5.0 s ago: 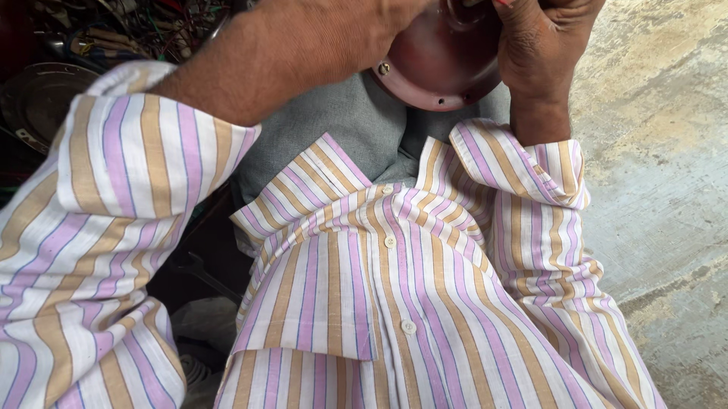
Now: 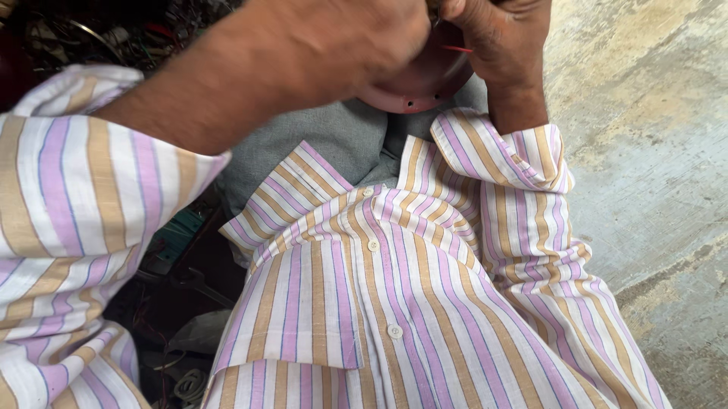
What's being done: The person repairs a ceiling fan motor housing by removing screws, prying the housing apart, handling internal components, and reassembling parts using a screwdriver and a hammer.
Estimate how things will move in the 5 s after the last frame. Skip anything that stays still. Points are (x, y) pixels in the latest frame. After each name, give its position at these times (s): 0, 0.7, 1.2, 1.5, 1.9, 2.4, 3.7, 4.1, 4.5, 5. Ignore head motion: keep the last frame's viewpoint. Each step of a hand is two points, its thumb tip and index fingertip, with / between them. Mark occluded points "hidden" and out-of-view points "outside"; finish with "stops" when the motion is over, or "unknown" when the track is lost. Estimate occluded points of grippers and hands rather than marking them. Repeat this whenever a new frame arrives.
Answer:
maroon fan motor housing: (425, 62) outside outside outside outside outside (397, 0) outside (391, 21) (394, 28)
thin yellow screwdriver: hidden (419, 19) (416, 28) (409, 38) (355, 38) (381, 34) outside outside outside (383, 11)
left hand: (403, 21)/(397, 13) (391, 53)/(405, 11) (390, 53)/(401, 16) (375, 67)/(393, 26) (356, 70)/(366, 22) (380, 55)/outside outside outside outside outside
right hand: outside (432, 12)/outside (429, 18)/(442, 10) (433, 22)/(444, 18) (470, 5)/outside outside outside outside outside outside

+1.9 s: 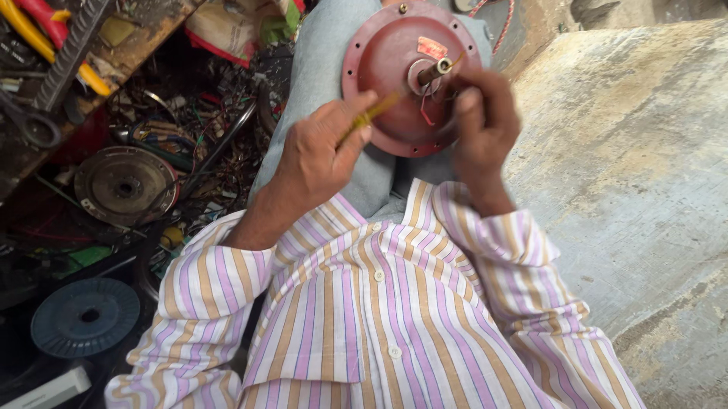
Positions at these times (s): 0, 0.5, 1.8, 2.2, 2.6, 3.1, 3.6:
maroon fan motor housing: (412, 78) (402, 81) (400, 89) (401, 89) (396, 103) (398, 108) (392, 94)
thin yellow screwdriver: (369, 115) (388, 111) (406, 73) (399, 73) (395, 84) (390, 96) (385, 109)
left hand: (368, 137)/(377, 103) (387, 126)/(391, 88) (369, 76)/(394, 60) (379, 86)/(389, 63) (380, 64)/(392, 54) (378, 74)/(371, 67) (385, 123)/(391, 93)
right hand: (455, 93)/(462, 76) (434, 64)/(432, 45) (435, 72)/(436, 53) (425, 64)/(429, 50) (428, 65)/(429, 49) (431, 69)/(424, 60) (432, 66)/(430, 54)

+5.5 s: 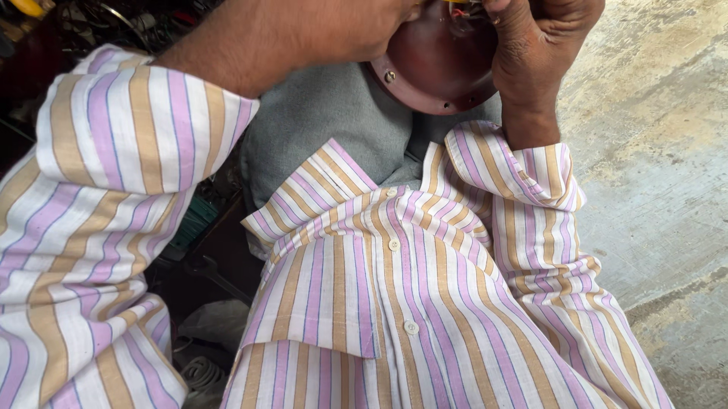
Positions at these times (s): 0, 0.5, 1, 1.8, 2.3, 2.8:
maroon fan motor housing: (441, 43) (443, 42) (455, 46) (459, 9) outside (459, 0)
right hand: outside/(494, 1) outside (512, 9)/outside (471, 39)/outside (474, 23)/(490, 11) (466, 45)/(478, 38)

